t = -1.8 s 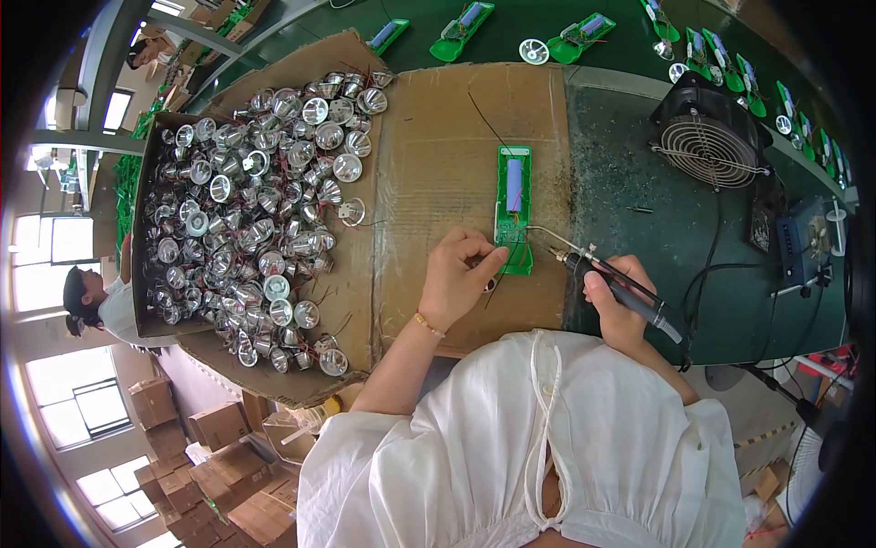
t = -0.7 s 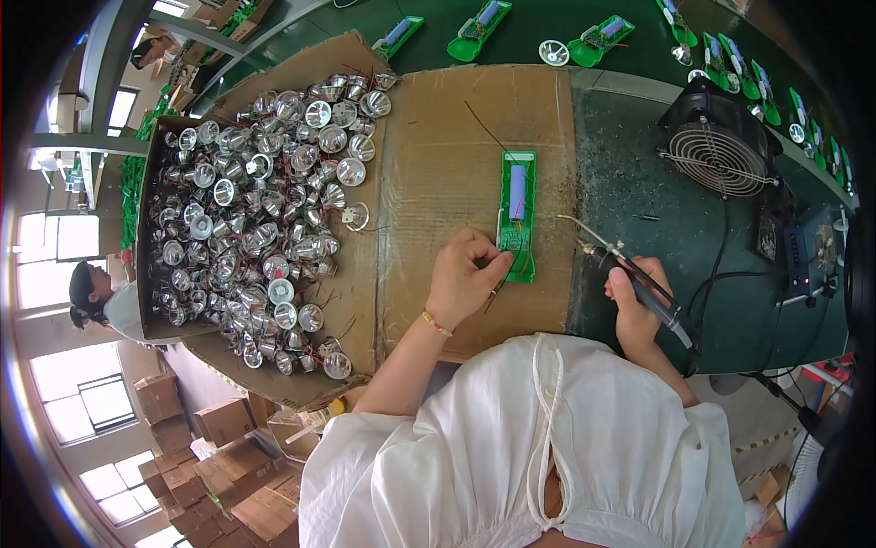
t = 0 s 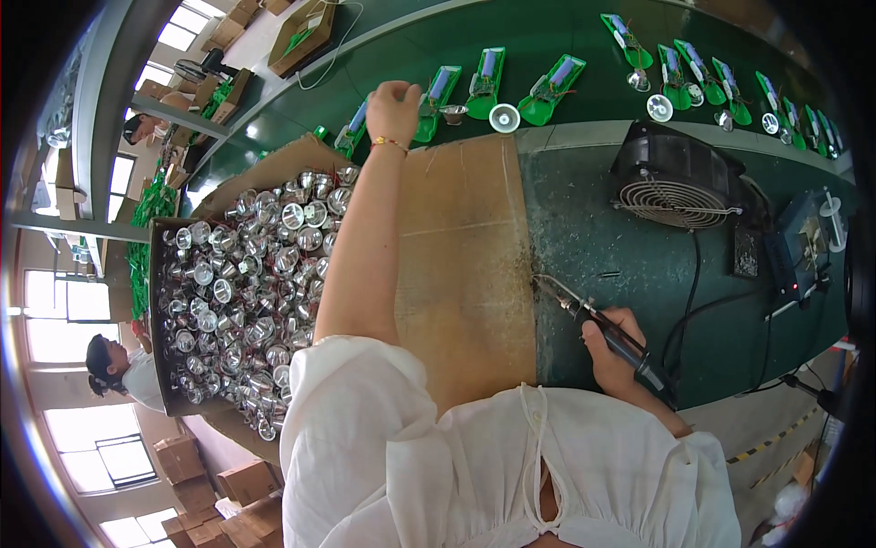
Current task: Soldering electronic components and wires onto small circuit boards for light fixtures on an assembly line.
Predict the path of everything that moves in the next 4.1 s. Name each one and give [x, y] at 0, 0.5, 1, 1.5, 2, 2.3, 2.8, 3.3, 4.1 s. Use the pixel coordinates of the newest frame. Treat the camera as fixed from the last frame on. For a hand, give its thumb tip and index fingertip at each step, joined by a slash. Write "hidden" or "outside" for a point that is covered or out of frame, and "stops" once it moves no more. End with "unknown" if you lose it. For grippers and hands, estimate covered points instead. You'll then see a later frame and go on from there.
soldering iron: [620, 342] [618, 335] [613, 327] [568, 357] [574, 348] [577, 348] [577, 349] [608, 322] [603, 338]
green housing with battery: [437, 103] [445, 197] [464, 288] stops
silver reflector cup with wires: hidden hidden [286, 270] [434, 370] hidden hidden hidden hidden [442, 376]
left hand: [422, 89]/[411, 90] [430, 233]/[431, 222] [308, 245]/[301, 243] [455, 321]/[457, 321] [469, 316]/[467, 319] [468, 316]/[465, 320] [468, 316]/[465, 320] [467, 316]/[463, 320] [461, 325]/[456, 328]
right hand: [587, 323]/[597, 319] [593, 321]/[602, 318] [593, 314]/[603, 312] [540, 350]/[549, 337] [540, 340]/[551, 335] [546, 339]/[556, 333] [545, 341]/[557, 334] [580, 314]/[591, 304] [568, 322]/[580, 315]

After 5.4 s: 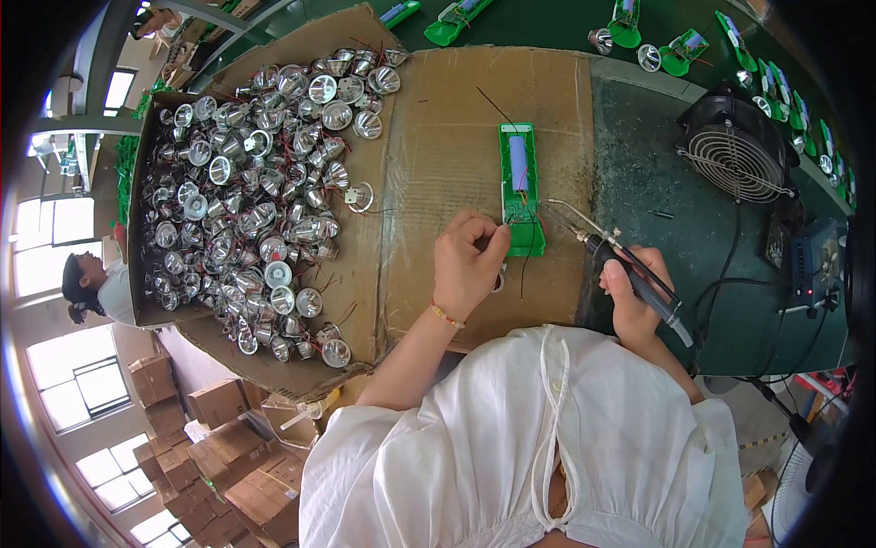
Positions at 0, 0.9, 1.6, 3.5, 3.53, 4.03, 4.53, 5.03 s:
soldering iron: [635, 282] [658, 285] [667, 270] [626, 287] [626, 287] [619, 288] [630, 288] [660, 278]
green housing with battery: [457, 18] [479, 5] [519, 197] stops
silver reflector cup with wires: [497, 279] [557, 25] stops
silver reflector cup with wires: hidden hidden hidden [489, 282] [490, 282] [494, 291] [498, 287] [486, 31]
left hand: [503, 227]/[495, 233] [477, 30]/[453, 0] [425, 151]/[385, 136] [497, 231]/[491, 238] [498, 231]/[492, 237] [508, 236]/[502, 238] [509, 229]/[501, 237] [494, 234]/[486, 237]
right hand: [608, 262]/[618, 257] [628, 260]/[636, 256] [647, 248]/[651, 245] [595, 267]/[605, 264] [595, 268]/[605, 265] [590, 270]/[600, 267] [599, 270]/[608, 267] [636, 255]/[643, 255]

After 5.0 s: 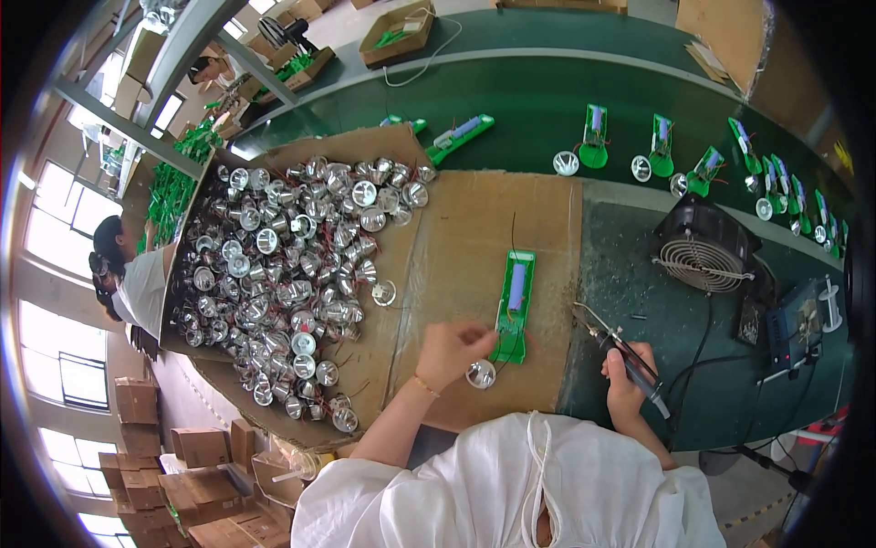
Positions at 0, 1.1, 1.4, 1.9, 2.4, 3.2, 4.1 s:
soldering iron: [632, 367] [635, 348] [633, 346] [629, 343] [636, 339] [635, 341] [631, 329]
right hand: [611, 350]/[619, 349] [617, 331]/[621, 333] unknown

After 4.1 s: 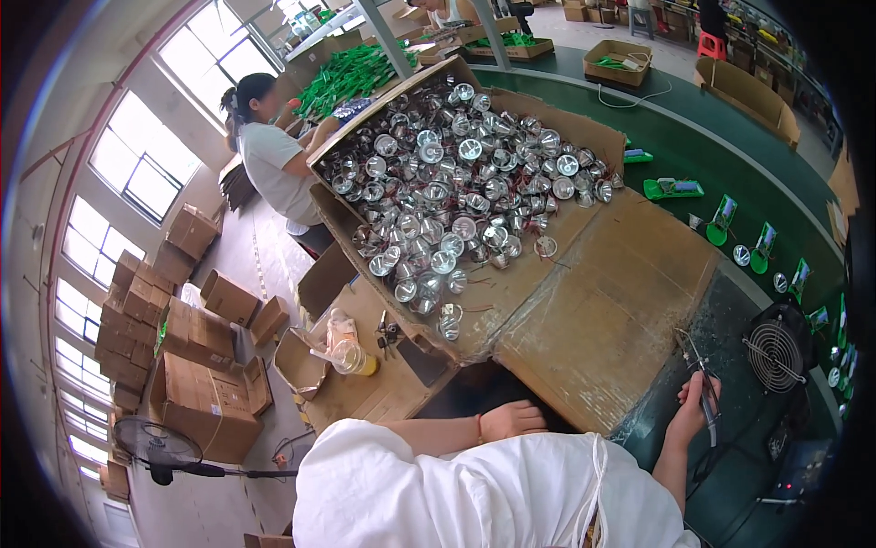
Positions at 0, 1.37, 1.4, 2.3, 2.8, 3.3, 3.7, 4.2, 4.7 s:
left hand: [529, 437]/[539, 430] [537, 392]/[540, 372] [536, 393]/[540, 375] [537, 388]/[536, 367] [538, 388]/[537, 368] [519, 399]/[525, 379] [545, 414]/[566, 406] [573, 412]/[598, 389] [572, 414]/[599, 392]

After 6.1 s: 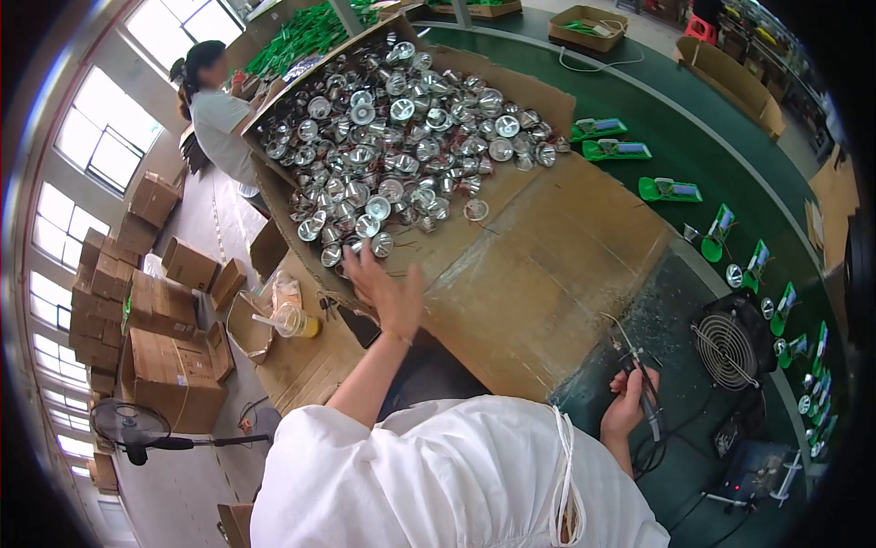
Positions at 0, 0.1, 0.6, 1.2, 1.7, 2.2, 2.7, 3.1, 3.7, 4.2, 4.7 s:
soldering iron: [642, 381] [640, 391] [625, 395] [633, 401] [635, 397] [637, 398] [623, 379] [616, 376] [622, 381] [621, 370] [620, 368]
green housing with battery: [669, 190] [669, 190] [669, 190] [669, 190] [642, 230] [601, 278] stops
silver reflector cup with wires: hidden hidden hidden hidden hidden [537, 149] [551, 315] stops
left hand: [413, 265]/[365, 239] [379, 236]/[329, 227] [441, 197]/[414, 165] [608, 184]/[616, 155] [623, 262]/[624, 237] [552, 176]/[546, 168] [564, 290]/[560, 288] [569, 294]/[563, 293] stops
right hand: [639, 368]/[634, 363] [633, 373]/[630, 368] [615, 375]/[619, 372] [626, 382]/[628, 380] [631, 382]/[631, 381] [634, 379]/[632, 376] [606, 356]/[617, 357] [603, 355]/[612, 358] [609, 356]/[616, 361] [609, 348]/[614, 351] [609, 343]/[612, 349]

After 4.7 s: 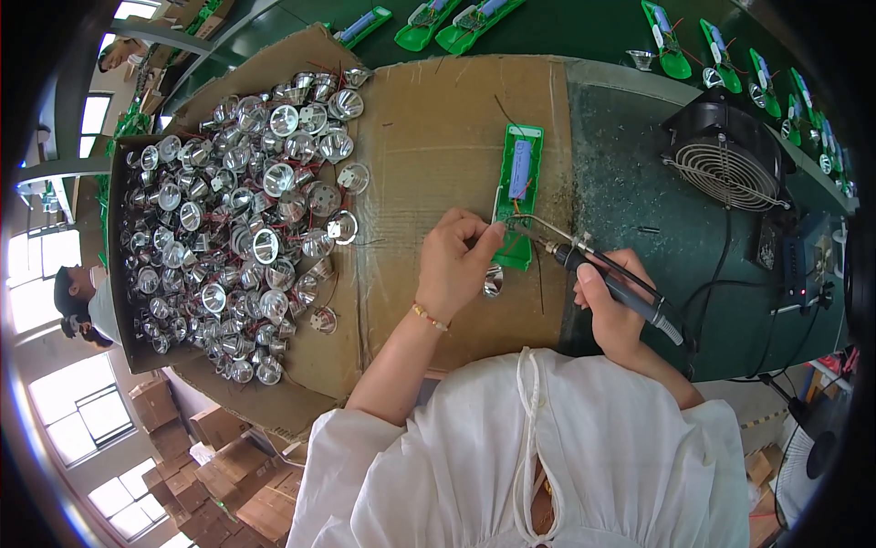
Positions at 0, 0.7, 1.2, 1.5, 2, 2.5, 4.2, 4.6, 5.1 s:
soldering iron: [613, 285] [636, 307] [615, 291] [627, 295] [640, 298] [663, 295] stops
green housing with battery: [517, 195] [517, 195] [517, 195] [517, 195] [517, 195] [559, 82] [524, 187] stops
green housing with battery: [479, 22] [479, 22] [479, 22] [479, 22] [479, 22] [479, 22] [479, 22] [479, 22] [569, 8]
silver reflector cup with wires: [493, 281] [489, 276] [495, 284] [494, 282] [492, 284] [533, 157] hidden [493, 272] [493, 272]
left hand: [500, 227]/[492, 237] [493, 222]/[486, 232] [502, 230]/[495, 239] [502, 230]/[495, 239] [496, 234]/[490, 241] [535, 115]/[530, 119] [513, 251]/[521, 225] [486, 230]/[484, 216] [568, 23]/[538, 17]
right hand: [582, 266]/[590, 265] [603, 288]/[612, 280] [584, 277]/[594, 272] [600, 280]/[608, 270] [613, 280]/[623, 271] [633, 274]/[644, 269] [625, 278]/[636, 270] [636, 274]/[645, 270] [627, 273]/[639, 268]

